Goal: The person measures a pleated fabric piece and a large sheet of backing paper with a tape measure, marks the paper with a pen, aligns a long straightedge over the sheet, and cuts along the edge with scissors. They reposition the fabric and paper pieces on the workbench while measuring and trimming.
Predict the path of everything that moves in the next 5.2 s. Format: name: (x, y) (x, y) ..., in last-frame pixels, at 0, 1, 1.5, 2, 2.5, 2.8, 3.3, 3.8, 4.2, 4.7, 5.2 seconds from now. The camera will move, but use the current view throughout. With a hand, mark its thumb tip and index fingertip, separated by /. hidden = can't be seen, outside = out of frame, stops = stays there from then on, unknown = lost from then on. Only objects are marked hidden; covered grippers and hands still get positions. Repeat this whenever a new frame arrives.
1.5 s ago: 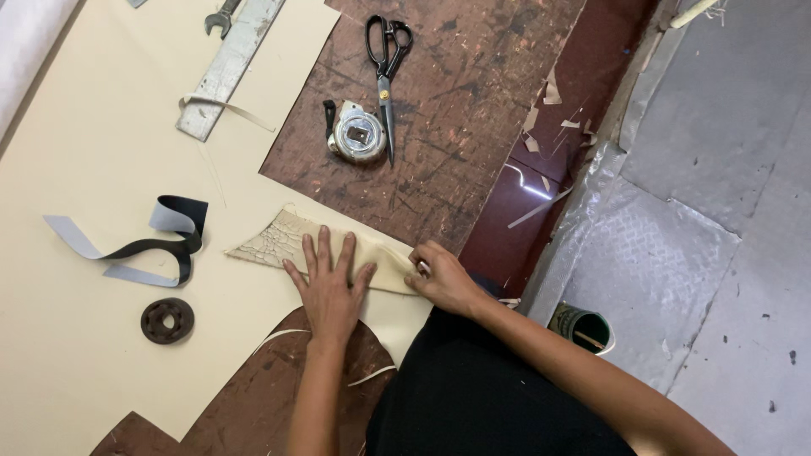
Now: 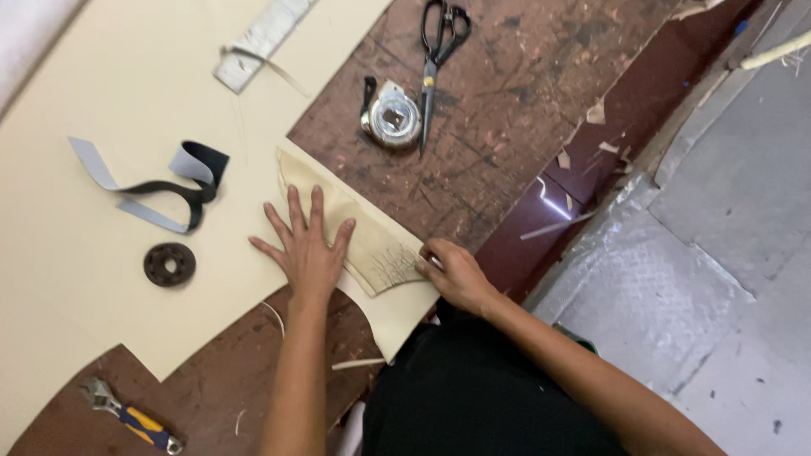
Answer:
beige pleated fabric piece: (351, 231) (344, 222) (340, 221) (336, 217) (308, 210) (308, 209) (323, 214) (339, 226) (337, 224) (341, 219) (337, 216)
left hand: (351, 222)/(316, 190) (393, 245)/(349, 197) (333, 195)/(296, 156) (328, 191)/(291, 151) (296, 184)/(263, 144) (300, 194)/(266, 149) (325, 236)/(275, 158) (334, 243)/(286, 164) (335, 243)/(284, 161) (330, 230)/(286, 158) (329, 226)/(288, 153)
right hand: (417, 266)/(424, 257) (432, 270)/(417, 248) (423, 264)/(408, 244) (413, 255)/(401, 236) (335, 222)/(318, 178) (342, 240)/(326, 193) (392, 268)/(372, 233) (460, 259)/(458, 237) (425, 267)/(432, 257) (428, 265)/(433, 256) (422, 259)/(422, 243)

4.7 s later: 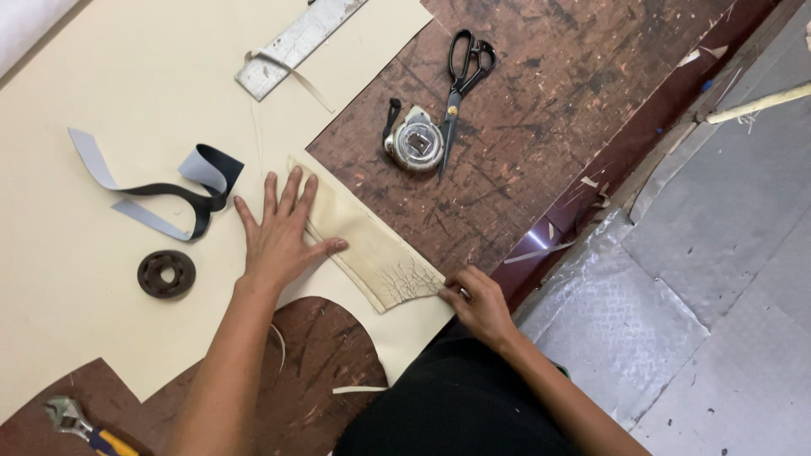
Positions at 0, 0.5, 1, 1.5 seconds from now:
left hand: (351, 252)/(312, 177) (349, 248)/(314, 172) (346, 243)/(310, 171) (390, 255)/(344, 197)
right hand: (443, 292)/(447, 284) (438, 286)/(438, 271) (429, 289)/(414, 262) (432, 294)/(417, 266)

